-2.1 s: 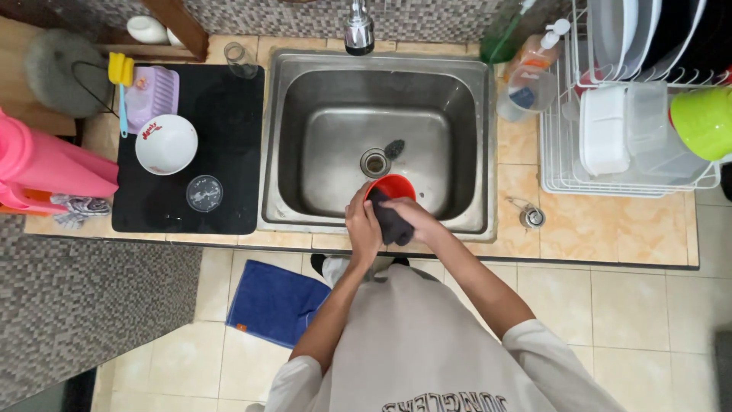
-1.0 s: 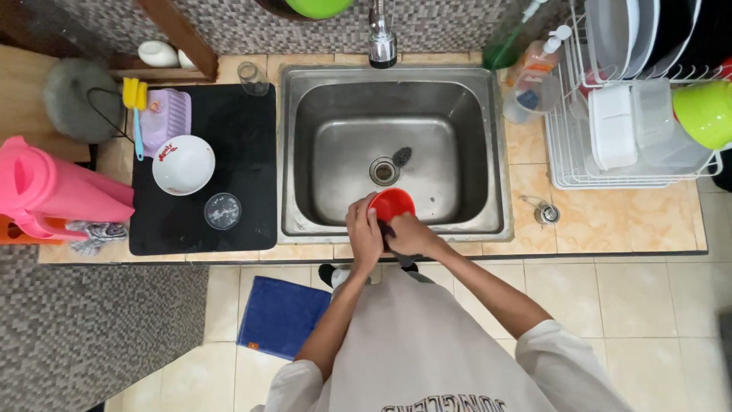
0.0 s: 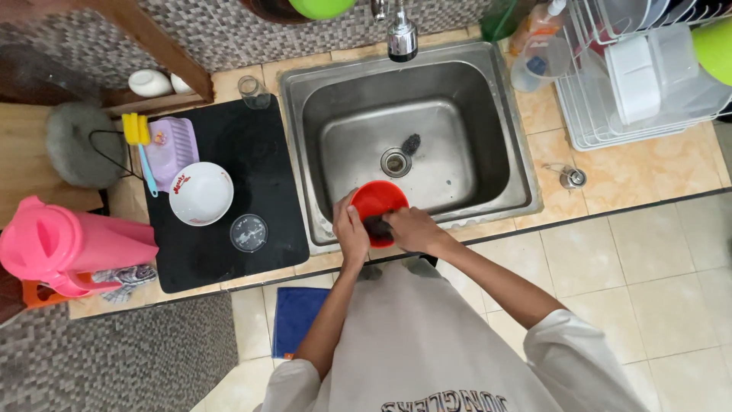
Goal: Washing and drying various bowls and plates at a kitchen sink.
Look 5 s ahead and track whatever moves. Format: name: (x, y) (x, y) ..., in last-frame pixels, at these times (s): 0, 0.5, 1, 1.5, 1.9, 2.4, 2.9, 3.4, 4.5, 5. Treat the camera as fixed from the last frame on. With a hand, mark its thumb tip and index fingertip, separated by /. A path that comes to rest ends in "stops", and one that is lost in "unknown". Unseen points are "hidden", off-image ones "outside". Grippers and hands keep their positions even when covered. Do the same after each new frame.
red plastic bowl: (379, 211) (371, 206) (407, 217) (421, 222) (433, 208) (468, 214) (446, 197) (428, 213) (383, 204) (366, 191)
dark grey cloth: (379, 228) (379, 191) (397, 230) (423, 238) (479, 213) (488, 242) (501, 223) (443, 183) (397, 174) (409, 201)
left hand: (348, 205)/(355, 191) (338, 203)/(344, 191) (375, 210)/(380, 196) (389, 212)/(392, 202) (411, 206)/(404, 191) (443, 215)/(416, 204) (414, 206)/(429, 191) (414, 211)/(426, 204) (351, 204)/(371, 192) (328, 200)/(348, 182)
right hand: (400, 224)/(390, 214) (388, 199)/(383, 180) (408, 225)/(404, 221) (441, 246)/(424, 239) (479, 200)/(473, 198) (485, 201)/(466, 199) (497, 220)/(486, 205) (453, 210)/(440, 187) (406, 186)/(398, 166) (410, 195)/(410, 190)

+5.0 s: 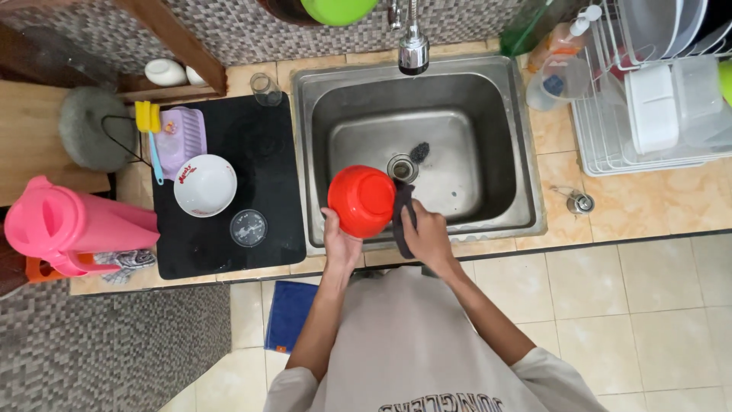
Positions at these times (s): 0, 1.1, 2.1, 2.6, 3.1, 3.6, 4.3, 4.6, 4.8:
red plastic bowl: (361, 201) (409, 229) (443, 237) (438, 219) (405, 213) (378, 211) (363, 223) (372, 226) (388, 234)
dark grey cloth: (404, 215) (436, 225) (460, 222) (470, 254) (437, 227) (441, 198) (388, 226) (452, 209) (458, 229)
left hand: (322, 209)/(344, 191) (370, 226)/(397, 211) (416, 225)/(434, 217) (457, 260)/(447, 247) (375, 209)/(367, 195) (349, 207)/(350, 197) (340, 215)/(342, 208) (337, 232)/(339, 216) (357, 241)/(354, 229)
right hand: (404, 209)/(405, 204) (442, 253)/(438, 221) (470, 240)/(467, 213) (475, 214)/(454, 214) (436, 209)/(422, 202) (437, 198)/(445, 187) (386, 233)/(387, 224) (464, 200)/(457, 191) (472, 218)/(462, 208)

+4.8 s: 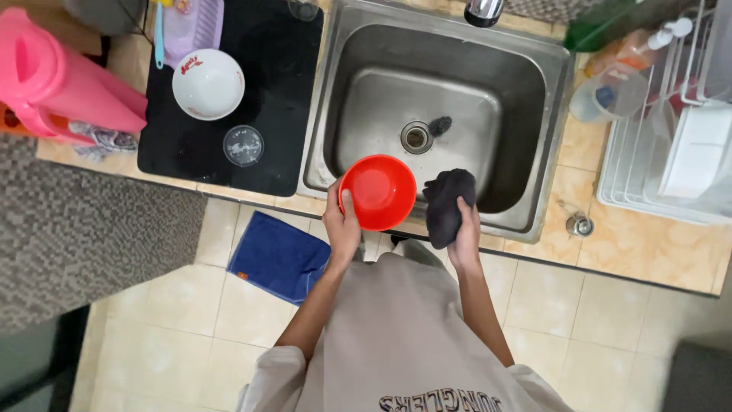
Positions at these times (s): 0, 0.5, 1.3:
red plastic bowl: (377, 192) (362, 271) outside
dark grey cloth: (448, 206) (394, 236) outside
left hand: (344, 191)/(345, 177) (331, 289)/(329, 274) outside
right hand: (465, 198)/(457, 187) (396, 230)/(386, 211) outside

